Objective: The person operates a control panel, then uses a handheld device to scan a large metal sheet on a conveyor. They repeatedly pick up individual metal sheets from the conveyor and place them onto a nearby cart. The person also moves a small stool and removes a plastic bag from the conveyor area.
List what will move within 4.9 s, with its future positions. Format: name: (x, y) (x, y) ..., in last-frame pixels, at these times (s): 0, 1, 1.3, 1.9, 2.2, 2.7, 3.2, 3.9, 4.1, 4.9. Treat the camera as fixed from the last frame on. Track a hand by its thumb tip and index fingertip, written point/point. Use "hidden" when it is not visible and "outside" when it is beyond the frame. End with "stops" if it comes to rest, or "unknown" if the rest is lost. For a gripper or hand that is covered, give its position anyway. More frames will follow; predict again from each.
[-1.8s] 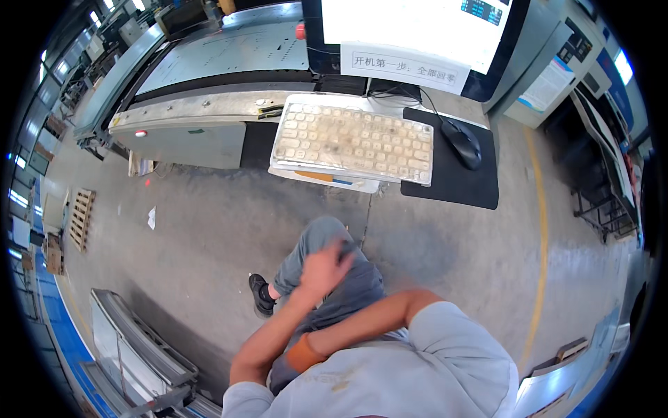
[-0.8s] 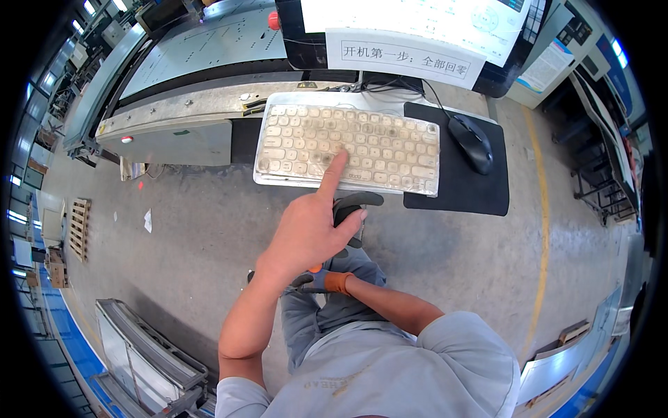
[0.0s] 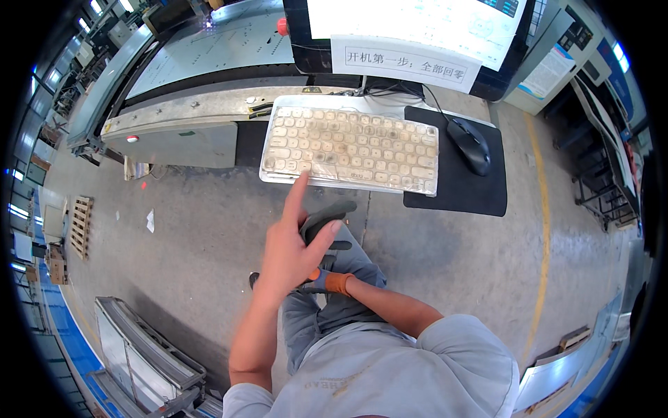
grey work glove with orange cuff: (324, 227) (333, 299) hidden hidden hidden (220, 281) (167, 282) (220, 136) (221, 112) (179, 92)
left hand: (333, 226)/(305, 176) (386, 301)/(383, 292) (375, 302)/(370, 294) (297, 302)/(291, 299) (337, 294)/(331, 287) (208, 266)/(216, 262) (150, 281)/(159, 266) (161, 246)/(165, 248) (146, 234)/(148, 239) (131, 143)/(138, 153)
right hand: (304, 286)/(297, 282) (295, 410)/(286, 410) (308, 414)/(298, 414) outside (308, 415)/(296, 416) (225, 358)/(216, 352) (168, 280)/(172, 259) (218, 135)/(227, 128) (220, 110)/(230, 102) (178, 105)/(182, 88)

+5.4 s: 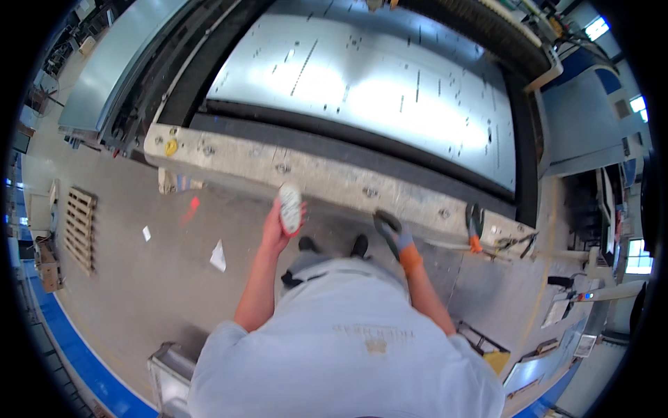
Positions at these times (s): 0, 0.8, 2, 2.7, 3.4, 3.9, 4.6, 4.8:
red and white remote control: (290, 208) (358, 211) (366, 195) stops
left hand: (276, 200)/(295, 196) (354, 208)/(358, 190) (363, 190)/(365, 178) (361, 193)/(365, 181) stops
right hand: (380, 226)/(379, 213) (366, 205)/(359, 194) (358, 203)/(364, 184) (356, 211)/(363, 189) (358, 207)/(364, 186) stops

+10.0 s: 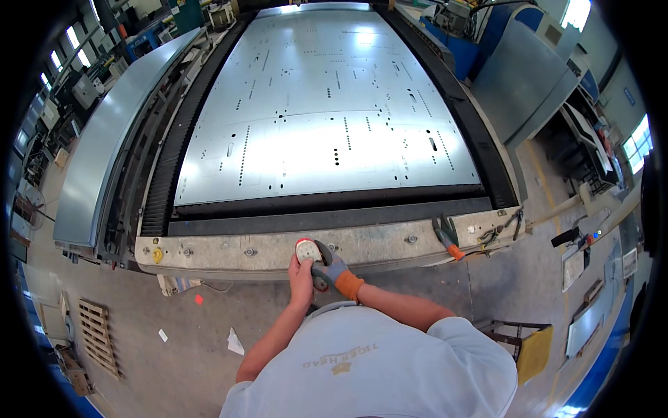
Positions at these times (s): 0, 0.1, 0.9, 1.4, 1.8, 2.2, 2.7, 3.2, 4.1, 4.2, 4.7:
red and white remote control: (311, 260) (311, 259) (311, 262) (311, 263) (311, 264) (311, 263) (289, 283) (278, 296) (277, 285) stops
left hand: (309, 259)/(310, 250) (309, 260)/(310, 250) (310, 260)/(311, 252) (310, 262)/(311, 252) (310, 262)/(311, 252) (310, 261)/(311, 252) (269, 274)/(286, 272) (258, 289)/(266, 284) (267, 274)/(273, 272) (269, 274)/(275, 273) (296, 296)/(297, 300)
right hand: (310, 265)/(313, 247) (310, 265)/(313, 246) (310, 265)/(313, 247) (311, 267)/(314, 249) (310, 266)/(313, 251) (310, 267)/(313, 252) (339, 263)/(343, 248) (419, 238)/(433, 224) (437, 242)/(450, 228) (439, 242)/(452, 229) (445, 235)/(450, 230)

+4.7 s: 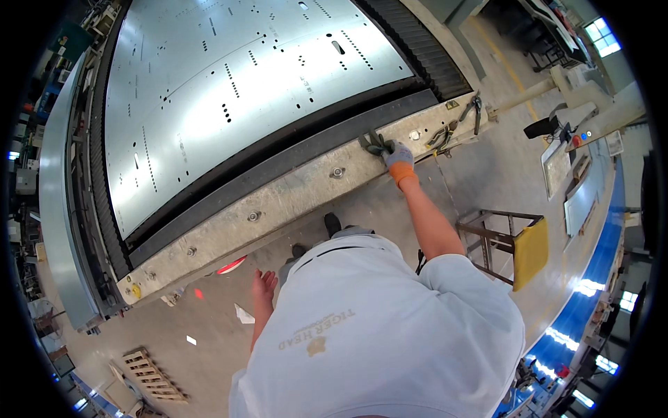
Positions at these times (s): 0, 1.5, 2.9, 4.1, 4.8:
grey work glove with orange cuff: (378, 145) (250, 248) (263, 354) (227, 406) (213, 393)
left hand: (254, 269)/(260, 270) (251, 258)/(253, 243) (269, 353)/(263, 353) (227, 392)/(221, 392) (211, 379)/(208, 372)
right hand: (381, 152)/(387, 144) (256, 237)/(257, 234) (257, 336)/(258, 334) (250, 389)/(250, 385) (243, 378)/(241, 373)

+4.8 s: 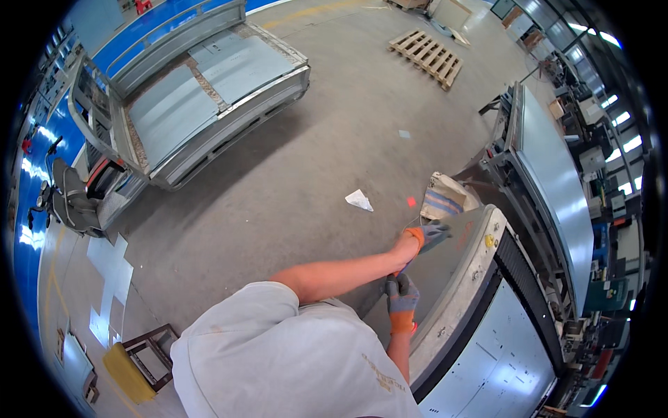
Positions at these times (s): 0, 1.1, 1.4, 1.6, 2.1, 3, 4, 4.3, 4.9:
grey work glove with orange cuff: (428, 236) (403, 276) (416, 283) (419, 275) (418, 270) (431, 271) (454, 267) (457, 272) (458, 262)
left hand: (425, 238)/(428, 241) (386, 287)/(399, 286) (403, 286)/(412, 284) (413, 274)/(417, 276) (417, 277)/(423, 269) (430, 263)/(434, 262) (462, 271)/(472, 271) (482, 245)/(496, 275) (485, 236)/(503, 253)
right hand: (391, 280)/(394, 283) (387, 290)/(392, 289) (393, 290)/(401, 286) (402, 287)/(410, 282) (393, 295)/(400, 290) (390, 301)/(396, 300) (435, 287)/(442, 288) (453, 297)/(458, 297) (415, 283)/(416, 279)

